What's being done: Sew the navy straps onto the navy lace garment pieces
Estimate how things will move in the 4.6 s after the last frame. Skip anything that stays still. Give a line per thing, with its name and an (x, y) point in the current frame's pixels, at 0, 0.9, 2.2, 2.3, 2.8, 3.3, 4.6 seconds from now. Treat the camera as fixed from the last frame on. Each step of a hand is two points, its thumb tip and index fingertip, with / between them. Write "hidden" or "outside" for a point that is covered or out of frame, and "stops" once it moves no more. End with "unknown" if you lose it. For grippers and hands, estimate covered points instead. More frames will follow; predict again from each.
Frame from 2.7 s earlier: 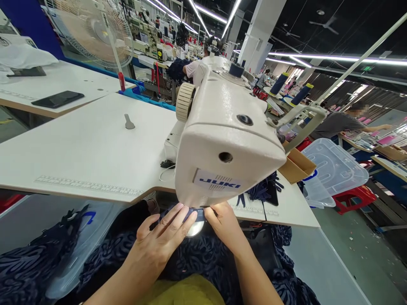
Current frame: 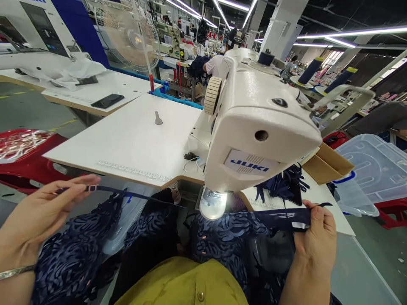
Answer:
navy lace garment piece: (219, 236) (210, 245) (207, 247) (207, 246) (206, 245) (210, 247) (213, 246)
left hand: (78, 183)/(81, 190) (204, 227)/(215, 221) (206, 231)/(205, 236) (205, 226)/(203, 233) (206, 235)/(207, 232) (211, 238)/(205, 246) (210, 241)/(214, 244)
right hand: (318, 206)/(314, 210) (218, 219)/(214, 219) (214, 238)/(211, 237) (216, 234)/(213, 238) (210, 230)/(209, 238) (210, 230)/(208, 230) (218, 232)/(214, 237)

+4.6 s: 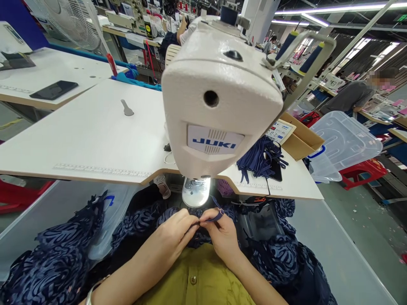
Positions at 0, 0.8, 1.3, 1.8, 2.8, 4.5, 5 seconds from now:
navy lace garment piece: (198, 233) (200, 230) (198, 226) (205, 221) (208, 219) (186, 219) hidden
left hand: (195, 228)/(200, 231) (196, 229)/(199, 231) (189, 208)/(203, 199) (196, 206)/(205, 193) (200, 202)/(205, 191) (163, 203)/(159, 195) unknown
right hand: (202, 219)/(199, 224) (206, 223)/(202, 227) (203, 192)/(205, 184) (208, 176)/(205, 174) (206, 172)/(200, 175) unknown

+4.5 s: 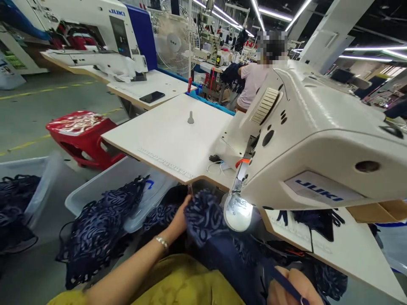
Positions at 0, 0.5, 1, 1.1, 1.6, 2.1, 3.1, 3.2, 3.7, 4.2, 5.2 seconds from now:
navy lace garment piece: hidden (223, 251) (236, 253) (233, 248) (252, 251) (251, 247) (250, 247) (250, 246) (249, 246) (249, 244) (254, 247)

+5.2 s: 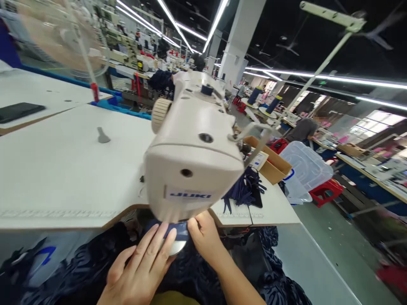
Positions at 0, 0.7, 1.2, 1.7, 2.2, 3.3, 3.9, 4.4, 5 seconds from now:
navy lace garment piece: (194, 264) (203, 256) (170, 266) (183, 280) (184, 275) (188, 258) (178, 264) (191, 266) (187, 265)
navy strap with slider: hidden hidden hidden hidden hidden hidden (238, 204) (196, 216) (193, 219)
left hand: (169, 250)/(176, 230) (169, 248)/(178, 228) (94, 250)/(94, 230) (161, 266)/(185, 245) (150, 258)/(176, 234) (155, 262)/(178, 234) (153, 271)/(176, 253) (164, 264)/(185, 245) (166, 265)/(188, 250)
right hand: (191, 217)/(185, 221) (223, 234)/(223, 237) (187, 231)/(192, 241) (191, 223)/(191, 223) (193, 216)/(191, 219) (229, 177)/(230, 179) (238, 187)/(235, 193) (198, 209)/(204, 206) (189, 218)/(192, 206)

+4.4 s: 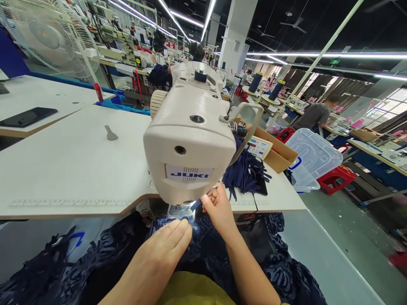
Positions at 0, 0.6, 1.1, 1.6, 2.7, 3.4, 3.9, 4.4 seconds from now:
left hand: (173, 242)/(191, 227) (175, 243)/(194, 231) (173, 241)/(194, 229) (182, 234)/(193, 220) (192, 224)/(192, 213) (192, 225)/(192, 212) (190, 228)/(190, 214) (190, 229)/(191, 214)
right hand: (202, 196)/(208, 193) (194, 204)/(196, 193) (194, 205)/(195, 195) (193, 199)/(190, 198) (190, 194)/(184, 199) (190, 192)/(184, 181) (189, 193)/(182, 183) (191, 194)/(185, 196)

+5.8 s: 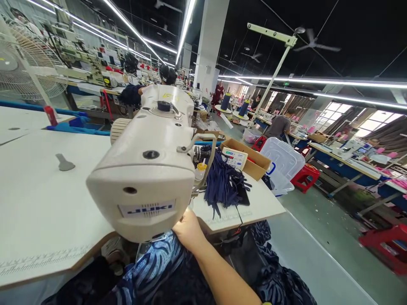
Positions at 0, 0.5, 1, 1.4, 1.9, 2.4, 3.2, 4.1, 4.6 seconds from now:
navy lace garment piece: hidden hidden (171, 291) (158, 304) outside outside outside stops
navy strap with slider: (167, 236) (181, 237) (171, 256) (161, 276) (157, 290) (161, 290) (167, 290) (178, 263) (189, 273)
right hand: (168, 217)/(165, 214) (232, 197)/(233, 199) (194, 242)/(189, 242) (166, 280)/(164, 280) (162, 286)/(160, 290) (162, 290)/outside (167, 274)/(166, 278) (173, 296)/(167, 283) (176, 281)/(172, 283)

